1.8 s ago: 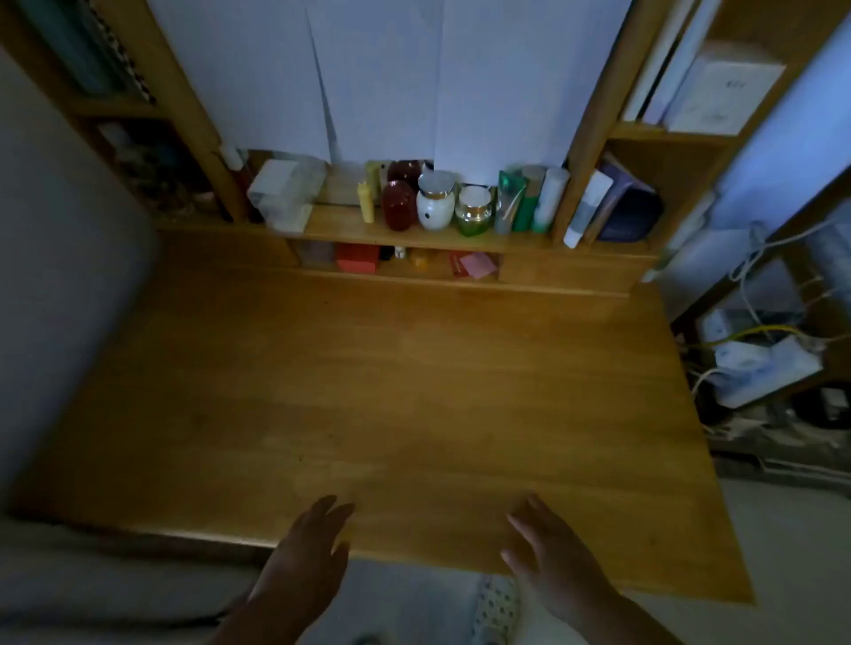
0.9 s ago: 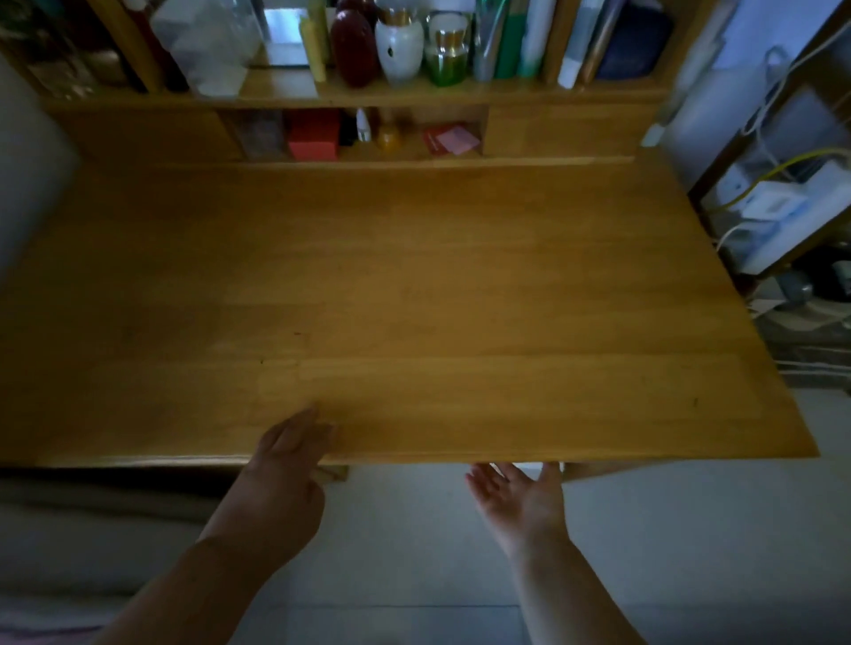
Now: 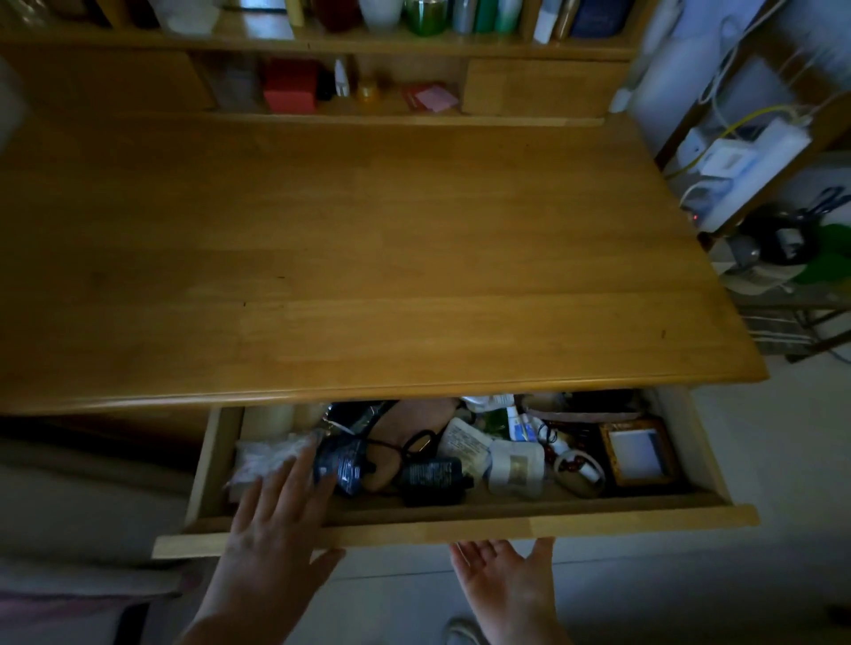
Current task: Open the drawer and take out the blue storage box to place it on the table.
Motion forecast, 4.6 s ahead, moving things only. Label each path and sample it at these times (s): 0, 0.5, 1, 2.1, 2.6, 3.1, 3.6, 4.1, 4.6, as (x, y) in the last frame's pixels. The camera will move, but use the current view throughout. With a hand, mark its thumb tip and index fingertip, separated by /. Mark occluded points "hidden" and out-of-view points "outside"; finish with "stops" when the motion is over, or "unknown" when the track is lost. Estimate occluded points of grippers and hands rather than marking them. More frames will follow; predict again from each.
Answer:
wooden desk drawer: (456, 479) (359, 495) stops
left hand: (345, 566)/(324, 479) outside/(178, 587) unknown
right hand: (544, 516)/(471, 520) (437, 628)/(434, 626) unknown

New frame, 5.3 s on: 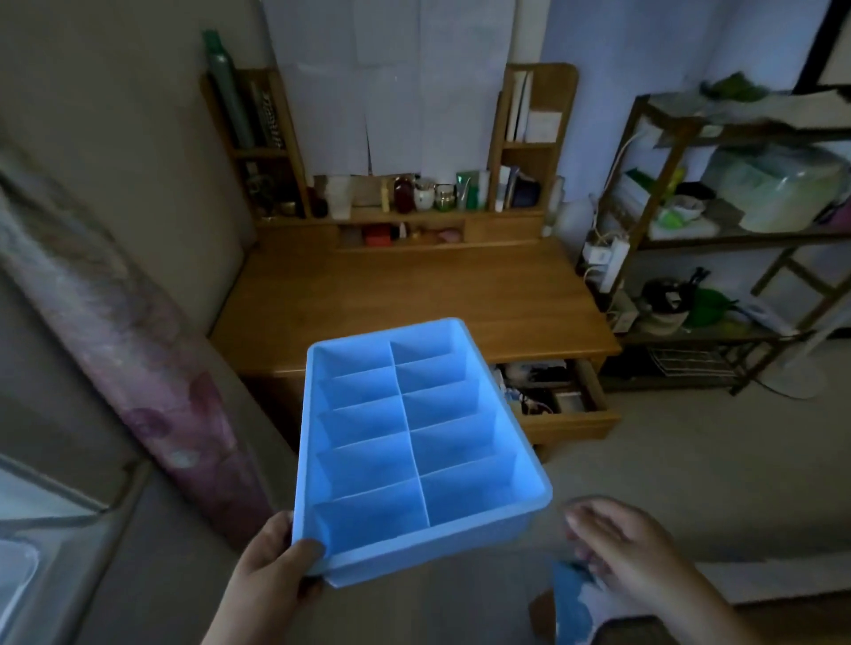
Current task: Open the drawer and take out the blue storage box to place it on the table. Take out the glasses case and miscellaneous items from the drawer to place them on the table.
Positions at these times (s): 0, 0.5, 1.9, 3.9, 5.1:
wooden desk drawer: (552, 406) (552, 406) (552, 406) (514, 433) (478, 444)
blue divided storage box: (412, 443) (445, 297) (533, 269) (539, 284) (539, 284)
patterned hinged glasses case: hidden hidden hidden (570, 409) (554, 402)
left hand: (321, 551)/(329, 534) (382, 346)/(392, 330) (480, 301)/(477, 291) (485, 500)/(485, 476) (513, 449)/(516, 439)
right hand: (569, 518)/(560, 522) (537, 322)/(531, 327) (600, 289)/(596, 281) (619, 471)/(587, 460) (562, 412)/(550, 409)

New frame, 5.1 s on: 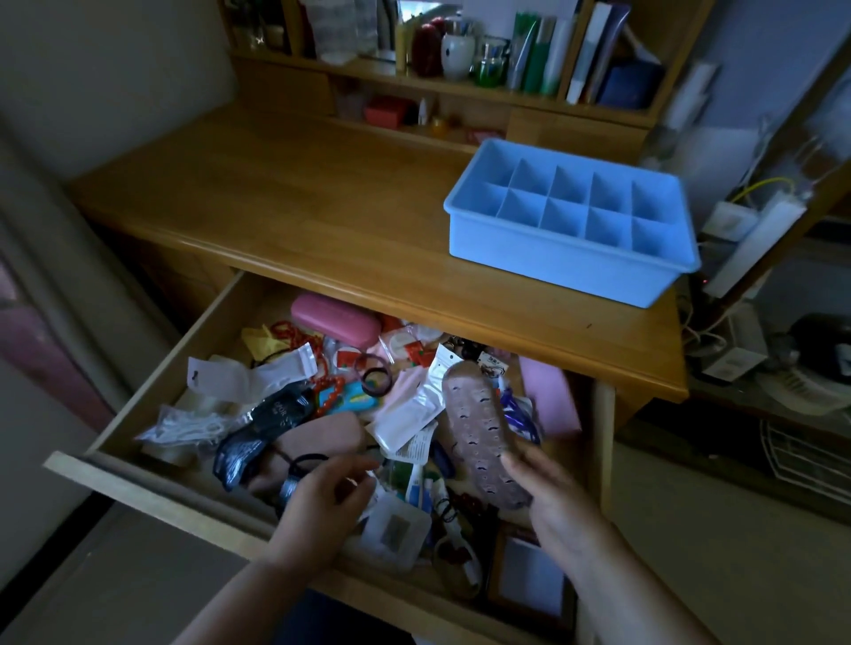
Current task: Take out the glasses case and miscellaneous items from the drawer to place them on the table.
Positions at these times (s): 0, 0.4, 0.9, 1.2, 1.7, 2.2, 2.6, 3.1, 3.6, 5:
patterned hinged glasses case: (481, 434) (426, 426) (411, 378) (346, 304) (358, 214) stops
dusty pink rounded glasses case: (314, 443) (314, 443) (314, 443) (314, 443) (314, 443) (336, 432) (322, 397) (383, 393) (338, 426) (241, 210)
light pink triangular glasses case: (549, 396) (549, 396) (549, 396) (549, 396) (549, 396) (549, 396) (549, 396) (549, 396) (546, 385) (222, 178)
left hand: (372, 481)/(383, 467) (453, 463)/(421, 399) (415, 406)/(394, 366) (328, 341)/(337, 337) (325, 223)/(326, 228) (337, 462)/(325, 402) (342, 423)/(315, 388) (399, 404)/(392, 398) (334, 421)/(343, 417) (223, 207)/(242, 232)
right hand: (493, 460)/(482, 442) (424, 482)/(417, 466) (449, 368)/(458, 387) (400, 328)/(401, 307) (474, 339)/(472, 309) (406, 474)/(394, 457) (498, 487)/(488, 478) (387, 444)/(397, 426) (539, 407)/(567, 390) (355, 265)/(368, 250)

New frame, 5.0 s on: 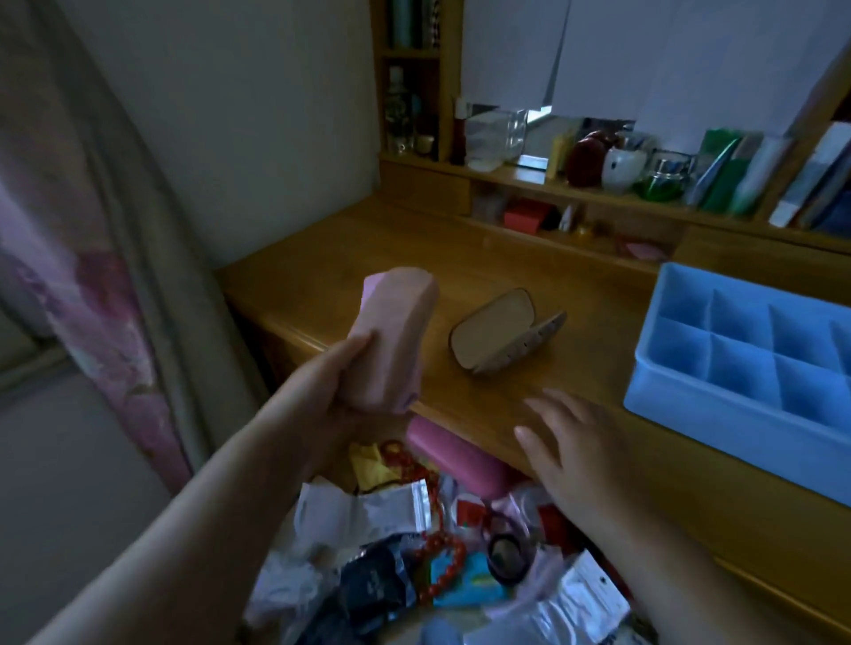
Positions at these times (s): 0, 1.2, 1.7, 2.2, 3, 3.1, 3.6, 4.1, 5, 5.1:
dusty pink rounded glasses case: (392, 339) (362, 309) stops
light pink triangular glasses case: (372, 295) (411, 311) stops
hot pink oval glasses case: (459, 457) (459, 457) (450, 450) (441, 590) (400, 555) (404, 555) (502, 600) (522, 636) (534, 542) (524, 506)
cream rectangular glasses case: (295, 530) (295, 530) (295, 530) (295, 530) (295, 530) (295, 530) (295, 530) (308, 511) (362, 468) (397, 461)
left hand: (375, 336)/(384, 358) (340, 296)/(316, 275) (370, 560)/(379, 543) (414, 631)/(418, 526) (388, 596)/(375, 533) (390, 597)/(378, 534) outside/(472, 580) (316, 548)/(306, 517) (406, 476)/(352, 415) (411, 424)/(393, 416)
right hand: (517, 423)/(524, 395) (525, 434)/(531, 401) (465, 488)/(482, 432) (459, 635)/(451, 540) (526, 584)/(529, 541) (520, 588)/(527, 533) (501, 608)/(480, 597) outside/(506, 613) (525, 594)/(511, 529) (525, 539)/(490, 508)

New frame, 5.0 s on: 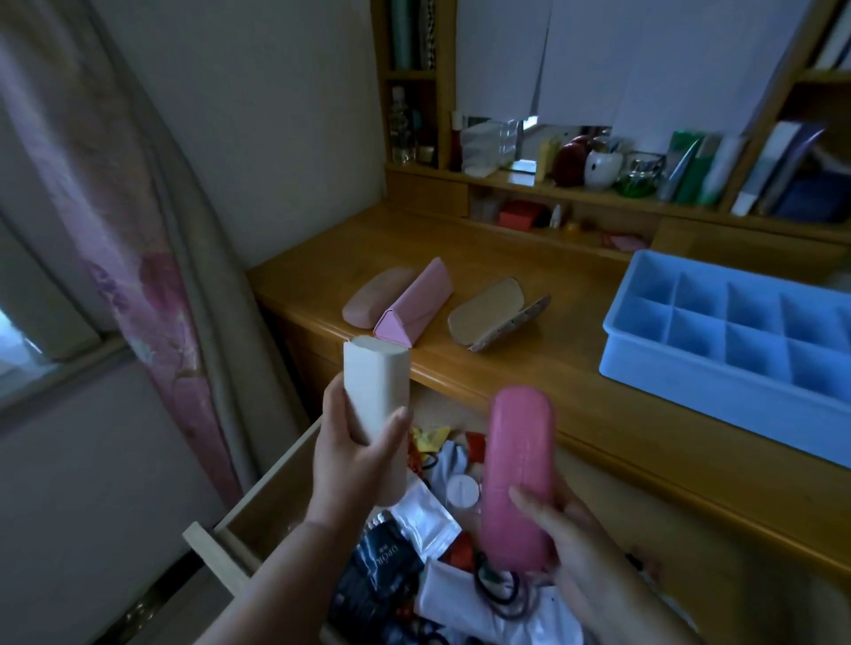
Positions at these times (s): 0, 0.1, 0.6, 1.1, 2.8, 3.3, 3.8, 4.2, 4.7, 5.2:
hot pink oval glasses case: (519, 476) (509, 445) (443, 330) (521, 320) (448, 300) stops
cream rectangular glasses case: (378, 406) (405, 408) (390, 307) (460, 297) (477, 328) stops
small white foil pouch: (423, 516) (423, 516) (423, 516) (423, 516) (419, 508) (607, 602) outside outside stops
long white foil pouch: (492, 609) (492, 609) (492, 609) (492, 609) (492, 609) (492, 609) (492, 609) (538, 622) outside outside
pale blue cleaning cloth: (668, 615) (668, 615) (668, 615) (668, 615) (668, 615) (668, 615) (668, 615) (667, 606) (680, 594) (705, 630)
pink cleaning cloth: hidden hidden hidden hidden hidden hidden hidden (572, 587) (572, 587) (577, 563)
left hand: (411, 407)/(369, 367) (415, 375)/(401, 376) (394, 341)/(368, 297) (441, 298)/(443, 292) (406, 468)/(406, 474) (590, 600)/(597, 567) (505, 576)/(513, 556) (502, 620)/(499, 603) (540, 599)/(551, 601) (552, 550)/(540, 568)
right hand: (505, 499)/(498, 460) (502, 453)/(479, 441) (448, 298)/(427, 327) (502, 315)/(512, 312) (488, 550)/(493, 488) unknown

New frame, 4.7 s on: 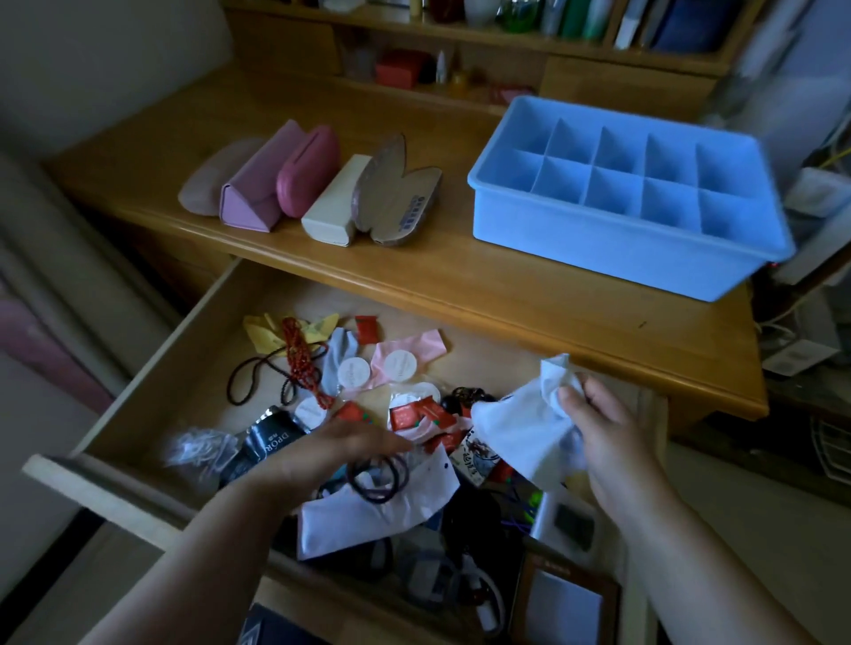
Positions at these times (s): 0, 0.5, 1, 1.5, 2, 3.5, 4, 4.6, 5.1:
long white foil pouch: (378, 508) (378, 508) (378, 508) (378, 508) (378, 508) (378, 508) (378, 508) (362, 385) (360, 383)
pale blue cleaning cloth: (532, 423) (548, 446) (529, 469) (508, 460) (474, 438) (469, 441) (542, 496) hidden hidden
pink cleaning cloth: (423, 432) (429, 414) (512, 433) (498, 436) (457, 406) (451, 411) (531, 491) hidden hidden
pink cleaning cloth: (407, 355) (407, 355) (407, 355) (407, 355) (409, 340) (451, 347) (501, 399) hidden hidden
blue-grey cleaning cloth: (338, 356) (338, 356) (338, 356) (338, 356) (338, 356) (458, 393) (542, 431) hidden hidden
yellow cleaning cloth: (287, 331) (287, 331) (287, 331) (287, 331) (287, 331) (319, 293) (466, 426) hidden hidden
left hand: (401, 452)/(416, 451) (420, 409)/(406, 426) (377, 351)/(383, 338) (376, 375)/(381, 382) (390, 342)/(384, 337) (323, 293)/(325, 293) (439, 482)/(432, 418) (385, 436)/(393, 411) (376, 442)/(384, 432)
right hand: (552, 388)/(543, 395) (541, 397)/(546, 423) (514, 407)/(521, 404) (484, 408)/(486, 392) (438, 369)/(438, 357) (447, 366)/(439, 363) (502, 418)/(502, 424) (467, 519)/(421, 508) (515, 473)/(501, 461)

